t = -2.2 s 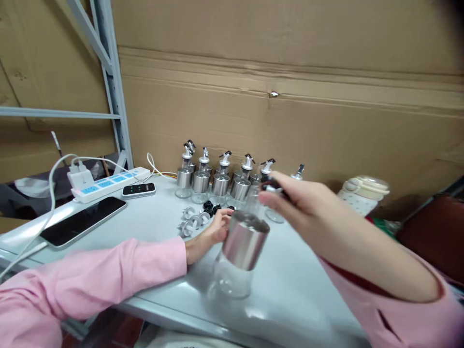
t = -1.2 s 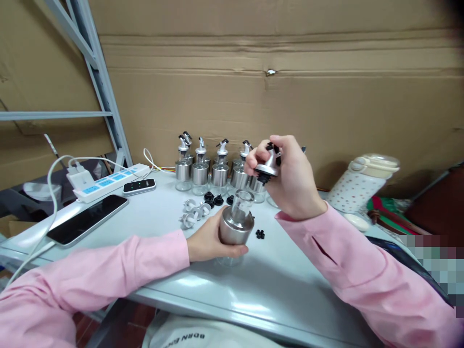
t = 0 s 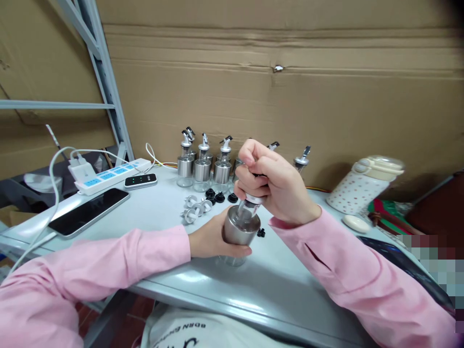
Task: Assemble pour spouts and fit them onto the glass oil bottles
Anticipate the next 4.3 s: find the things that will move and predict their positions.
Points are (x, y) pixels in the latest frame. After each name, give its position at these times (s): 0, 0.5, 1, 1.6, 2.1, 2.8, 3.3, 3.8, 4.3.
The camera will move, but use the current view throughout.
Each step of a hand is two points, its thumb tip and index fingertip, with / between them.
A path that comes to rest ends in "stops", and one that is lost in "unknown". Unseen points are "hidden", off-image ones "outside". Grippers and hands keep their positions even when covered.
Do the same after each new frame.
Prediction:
glass oil bottle with steel sleeve: (240, 230) (239, 230) (243, 234) (247, 232) (309, 195) (287, 183) stops
assembled silver and black pour spout: (254, 192) (250, 196) (259, 202) (266, 191) (340, 160) (303, 155) stops
left hand: (251, 255)/(250, 230) (252, 257)/(252, 230) (252, 262)/(255, 231) (252, 260)/(254, 215) (245, 229)/(241, 211) (244, 232)/(243, 214) (244, 232)/(243, 216) (232, 221)/(239, 209) (212, 202)/(219, 192)
right hand: (246, 171)/(253, 166) (245, 175)/(253, 176) (244, 180)/(254, 184) (251, 218)/(244, 207) (315, 174)/(325, 173) (283, 193)/(288, 178) (279, 200)/(282, 182) (283, 192)/(298, 170) (292, 182)/(316, 155)

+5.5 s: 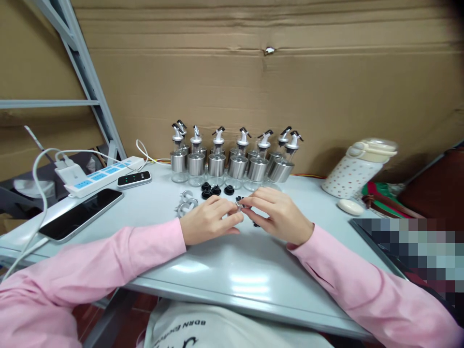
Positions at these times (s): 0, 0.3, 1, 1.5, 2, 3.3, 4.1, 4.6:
silver spout body: (239, 207) (240, 209) (238, 213) (238, 212) (238, 212) (240, 219) (241, 222) (244, 222)
left hand: (238, 228)/(238, 220) (239, 228)/(241, 217) (235, 232)/(241, 221) (235, 231)/(241, 221) (235, 231)/(241, 221) (236, 235)/(242, 228) (237, 237)/(245, 230) (237, 237)/(244, 231)
right hand: (245, 210)/(241, 209) (247, 207)/(244, 206) (263, 218)/(257, 221) (264, 219)/(257, 220) (263, 216)/(256, 217) (251, 216)/(249, 217) (252, 220)/(237, 218) (251, 221)/(242, 221)

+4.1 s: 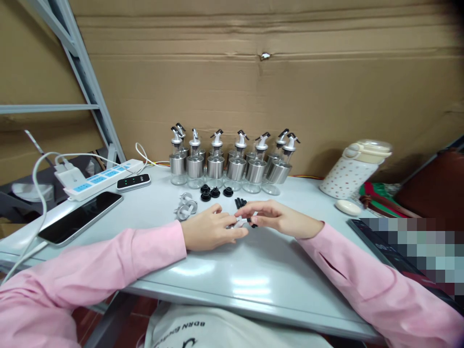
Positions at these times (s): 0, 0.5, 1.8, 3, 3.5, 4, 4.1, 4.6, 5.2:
silver spout body: (239, 223) (243, 223) (247, 206) (246, 202) (244, 206) (244, 211) (244, 212) (244, 214) (243, 215)
round black spout stopper: (205, 197) (205, 197) (208, 197) (234, 210) (234, 207) (236, 213) stops
left hand: (236, 239)/(243, 231) (236, 239)/(242, 233) (206, 203)/(214, 198) (228, 210)/(235, 206) (229, 213)/(235, 198) (234, 218)/(241, 204) (234, 217)/(242, 205) (236, 217)/(245, 208) (235, 214)/(239, 211)
right hand: (250, 221)/(236, 219) (249, 222)/(241, 222) (250, 201)/(254, 203) (251, 199)/(248, 200) (247, 204)/(244, 204) (247, 210)/(245, 210) (248, 210)/(245, 210) (246, 215)/(245, 214) (243, 211)/(243, 215)

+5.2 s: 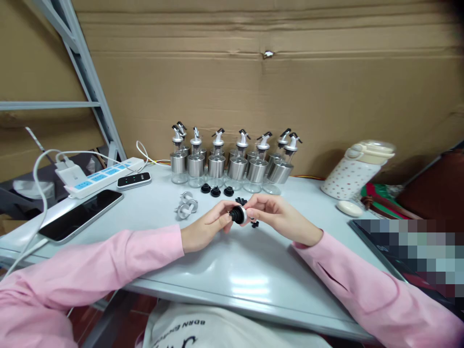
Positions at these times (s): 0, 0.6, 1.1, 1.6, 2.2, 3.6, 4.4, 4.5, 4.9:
silver spout body: (244, 215) (234, 203) (231, 202) (233, 205) (233, 219) (229, 212) (228, 215) (229, 212) (229, 211)
round black spout stopper: (237, 215) (233, 207) (235, 209) (234, 210) (233, 223) (229, 218) (223, 218) (223, 216) hidden
thin black spout lever: hidden hidden hidden hidden hidden (248, 204) (251, 201) (248, 206) (242, 216)
left hand: (237, 213)/(240, 211) (236, 211)/(230, 205) (235, 217)/(225, 196) (235, 218)/(233, 205) (231, 232)/(229, 220) (232, 226)/(237, 215) (236, 223)/(231, 216) (235, 220)/(230, 214) (234, 217)/(237, 216)
right hand: (245, 210)/(244, 215) (239, 214)/(233, 206) (244, 215)/(234, 203) (243, 216)/(235, 208) (243, 230)/(240, 223) (256, 205)/(250, 204) (254, 203)/(254, 205) (251, 207)/(252, 209) (250, 217)/(249, 218)

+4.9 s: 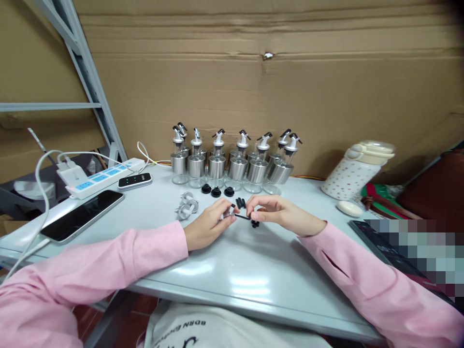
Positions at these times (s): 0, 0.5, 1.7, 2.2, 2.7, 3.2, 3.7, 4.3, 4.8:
silver spout body: (230, 212) (230, 218) (234, 221) (234, 223) (231, 221) (233, 221) (234, 222) stops
thin black spout lever: (242, 217) (241, 221) (243, 226) (243, 227) (240, 220) (242, 217) (242, 222) stops
left hand: (235, 217)/(237, 216) (236, 224)/(234, 214) (241, 227)/(238, 220) (242, 234)/(236, 225) (237, 227)/(233, 222) (240, 230)/(236, 219) (241, 233)/(239, 221) (241, 233)/(239, 224) (243, 234)/(239, 229)
right hand: (250, 217)/(250, 218) (249, 220)/(247, 221) (251, 222)/(250, 226) (249, 222)/(248, 226) (241, 222)/(248, 224) (242, 215)/(246, 220) (243, 212)/(246, 219) (241, 220)/(247, 224) (241, 219)/(247, 231)

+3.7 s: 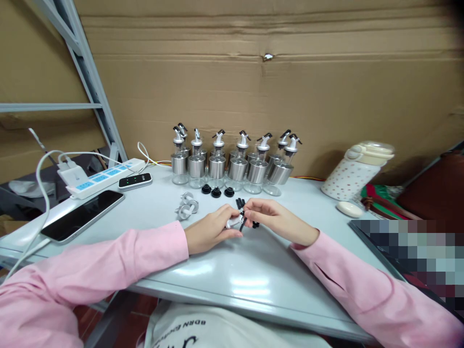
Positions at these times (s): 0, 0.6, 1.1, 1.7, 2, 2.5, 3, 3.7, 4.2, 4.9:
silver spout body: (234, 222) (234, 224) (234, 225) (235, 225) (235, 226) (234, 228) (234, 229) (231, 229) (232, 234) (233, 238)
thin black spout lever: (242, 222) (242, 224) (241, 224) (241, 223) (241, 225) (241, 227) (241, 228) (241, 228) (244, 234) (243, 236)
left hand: (241, 233)/(239, 221) (241, 234)/(239, 225) (243, 234)/(239, 229) (239, 230)/(236, 230) (239, 232)/(236, 232) (240, 240)/(233, 232) (239, 239)/(236, 233) (240, 239)/(233, 223) (242, 247)/(234, 228) (238, 250)/(240, 230)
right hand: (243, 213)/(246, 219) (241, 220)/(247, 224) (241, 219)/(248, 231) (241, 221)/(252, 235) (241, 221)/(255, 237) (241, 219)/(255, 234) (240, 219)/(257, 233) (244, 229)/(235, 225) (243, 244)/(239, 232) (246, 238)/(239, 234)

